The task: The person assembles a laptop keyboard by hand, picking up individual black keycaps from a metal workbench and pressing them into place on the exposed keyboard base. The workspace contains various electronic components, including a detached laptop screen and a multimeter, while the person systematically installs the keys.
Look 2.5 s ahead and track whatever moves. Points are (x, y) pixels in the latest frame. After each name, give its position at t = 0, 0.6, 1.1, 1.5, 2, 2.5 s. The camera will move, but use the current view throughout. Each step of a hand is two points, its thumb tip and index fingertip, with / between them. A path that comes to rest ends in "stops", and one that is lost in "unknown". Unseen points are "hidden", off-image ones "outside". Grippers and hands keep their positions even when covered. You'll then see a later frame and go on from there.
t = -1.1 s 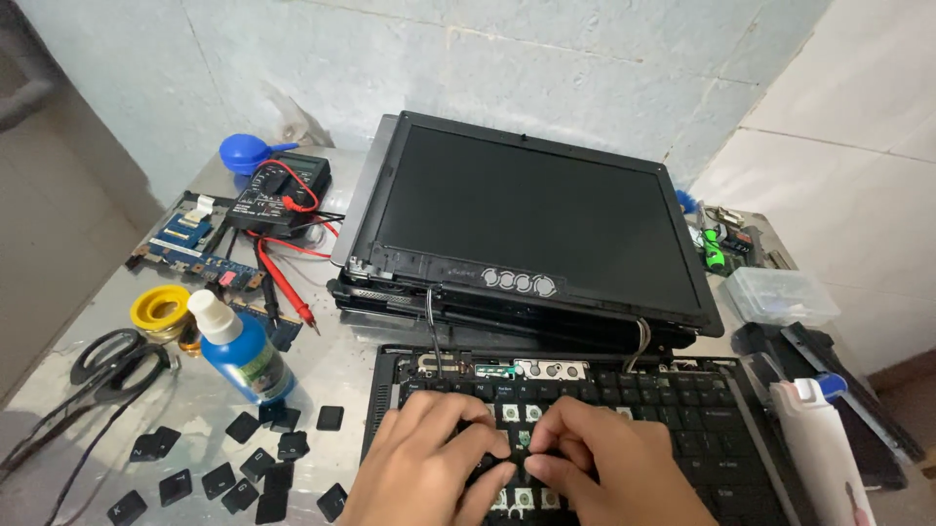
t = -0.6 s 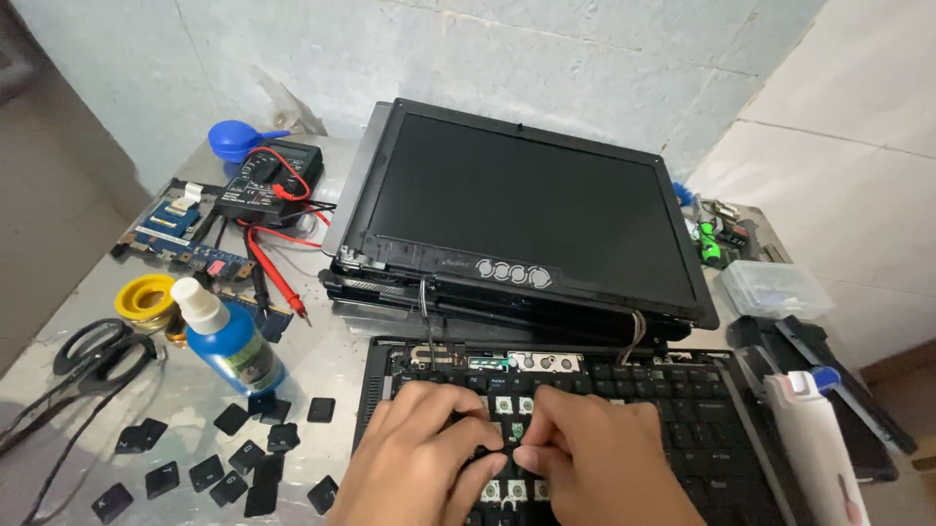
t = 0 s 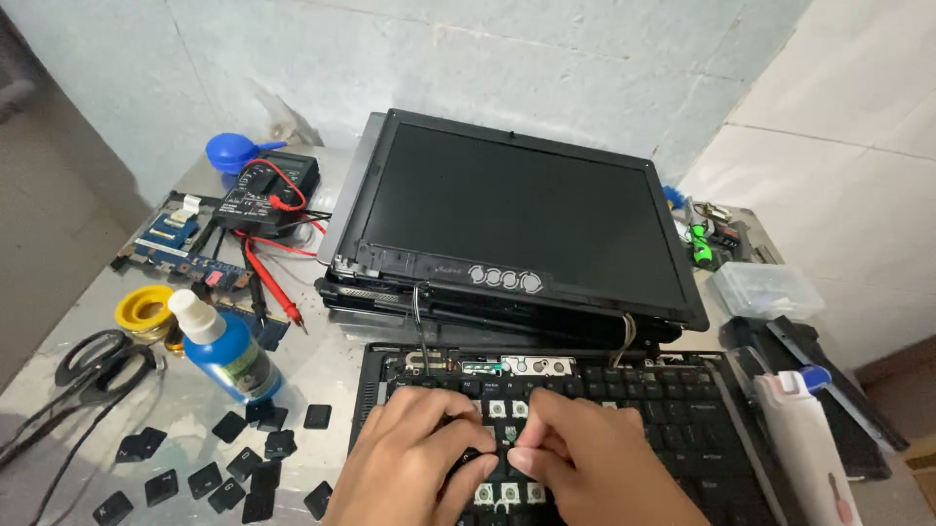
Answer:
right hand: (526, 451)/(542, 466) (550, 438)/(558, 447) (522, 422)/(522, 418) (535, 464)/(529, 463) (529, 475)/(524, 463) (524, 466)/(521, 457)

